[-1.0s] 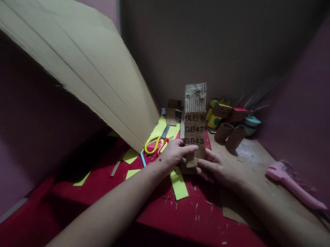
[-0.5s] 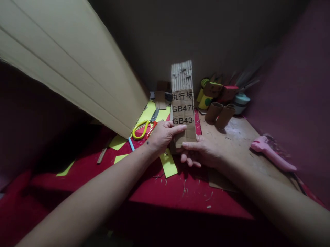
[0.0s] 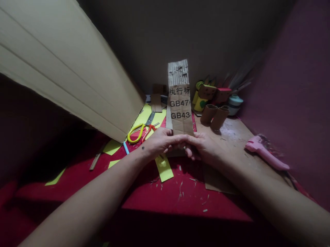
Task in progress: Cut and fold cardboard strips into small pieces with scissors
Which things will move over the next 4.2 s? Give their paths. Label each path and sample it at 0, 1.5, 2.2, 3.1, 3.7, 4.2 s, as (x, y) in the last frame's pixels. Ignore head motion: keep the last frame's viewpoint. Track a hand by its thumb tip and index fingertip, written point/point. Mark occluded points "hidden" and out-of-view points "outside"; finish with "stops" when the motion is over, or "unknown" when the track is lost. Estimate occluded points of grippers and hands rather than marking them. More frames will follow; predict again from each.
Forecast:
printed cardboard strip: (180, 106) (179, 107) (173, 114) (178, 135) (177, 133) (174, 135)
left hand: (187, 136)/(180, 145) (186, 142)/(184, 147) (184, 130)/(182, 127) (177, 119)/(186, 128) (178, 125)/(180, 135) (179, 126)/(180, 128)
right hand: (182, 137)/(182, 147) (183, 138)/(186, 142) (179, 148)/(178, 150) (185, 156)/(176, 153) (182, 154)/(172, 151) (178, 154)/(173, 154)

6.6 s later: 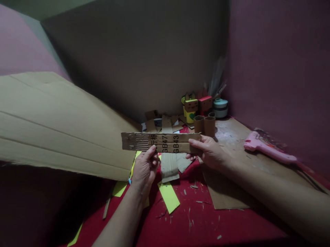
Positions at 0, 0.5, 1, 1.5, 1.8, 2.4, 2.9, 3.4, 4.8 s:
printed cardboard strip: (164, 143) (164, 144) (166, 144) (166, 142) (163, 146) (167, 152) (192, 170) (193, 169) (196, 168)
red and yellow scissors: (132, 171) (132, 171) (132, 171) (132, 171) (132, 171) (132, 171) (132, 171) (148, 158) hidden
left hand: (158, 147)/(152, 155) (157, 147)/(151, 157) (148, 143)/(149, 158) (146, 143)/(150, 151) (159, 146)/(158, 155) (161, 151)/(156, 162) (177, 163)/(173, 173) (150, 168)/(145, 164) unknown
right hand: (188, 140)/(186, 141) (188, 142)/(185, 142) (188, 142)/(189, 142) (190, 142)/(193, 141) (187, 142)/(184, 143) (191, 142)/(186, 144) (183, 161)/(176, 158) (184, 156)/(178, 153) (188, 158)/(179, 154)

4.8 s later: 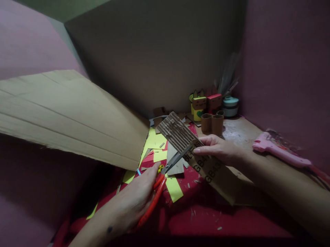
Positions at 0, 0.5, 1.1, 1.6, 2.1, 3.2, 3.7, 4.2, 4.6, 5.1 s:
printed cardboard strip: (201, 163) (201, 163) (200, 163) (201, 165) (201, 170) (204, 169) (199, 151) (188, 149) (184, 148) (182, 152)
red and yellow scissors: hidden (164, 174) (165, 177) (166, 178) (168, 178) (165, 152) (181, 159) (157, 158) (156, 159) (151, 156)
right hand: (194, 153)/(185, 149) (193, 154)/(185, 150) (195, 155)/(184, 151) (193, 156)/(188, 156) (192, 158)/(191, 161) (190, 146)/(187, 145) (203, 131)/(204, 129) (201, 137)/(202, 132) (200, 140)/(197, 127) (194, 144)/(192, 129)

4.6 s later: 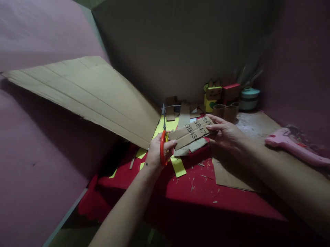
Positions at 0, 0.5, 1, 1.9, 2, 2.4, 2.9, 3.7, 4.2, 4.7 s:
printed cardboard strip: (191, 132) (188, 135) (186, 141) (198, 128) (198, 128) (197, 128) (196, 129) (193, 133) (194, 129) (193, 129)
red and yellow scissors: (164, 137) (161, 133) (165, 131) (173, 177) (176, 177) (178, 174) (174, 172) (172, 169) (172, 164) (176, 169)
left hand: (179, 140)/(171, 132) (177, 139)/(168, 129) (180, 139)/(174, 129) (180, 194)/(194, 174) (184, 193)/(196, 173) (183, 191)/(197, 177) (182, 188)/(196, 188) (181, 184)/(193, 191) (181, 172)/(186, 184) (174, 178)/(181, 166)
right hand: (208, 127)/(206, 115) (201, 130)/(201, 116) (192, 155)/(191, 136) (194, 138)/(193, 126) (194, 139)/(193, 126) (193, 137)/(193, 124) (190, 140)/(193, 123) (191, 144)/(189, 125) (189, 133)/(197, 122) (195, 129)/(201, 123)

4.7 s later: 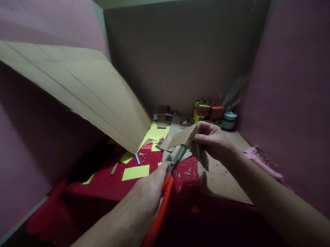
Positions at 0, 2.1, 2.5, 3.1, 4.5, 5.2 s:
printed cardboard strip: (190, 139) (185, 144) (185, 145) (185, 140) (200, 145) (192, 136)
red and yellow scissors: (169, 175) (172, 172) (168, 159) (165, 144) (179, 134) (172, 128)
left hand: (167, 184)/(174, 173) (172, 177)/(179, 171) unknown
right hand: (192, 138)/(196, 134) (190, 145)/(188, 142) (187, 145)/(184, 144) (177, 135)/(176, 134) (200, 152)/(194, 147) (198, 153)/(193, 152)

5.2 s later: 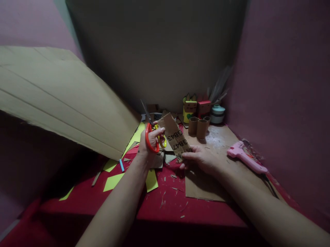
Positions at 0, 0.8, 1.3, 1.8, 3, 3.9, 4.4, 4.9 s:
printed cardboard strip: (175, 138) (174, 136) (182, 135) (190, 134) (195, 135) (195, 137) (192, 130) (175, 142)
red and yellow scissors: (153, 131) (146, 132) (155, 135) (154, 132) (171, 147) (172, 148) (164, 135) (157, 138)
left hand: (165, 129)/(160, 122) (159, 132)/(154, 124) (169, 138)/(166, 135) (166, 135)/(162, 128) (169, 149)/(174, 138) (172, 152)/(177, 146) (171, 140)/(168, 133) (169, 137)/(166, 134)
right hand: (181, 156)/(178, 154) (188, 145)/(186, 139) (196, 135)/(194, 133) (201, 131)/(200, 126) (198, 133)/(196, 129) (197, 135)/(195, 132) (200, 132)/(199, 128) (187, 162)/(170, 151)

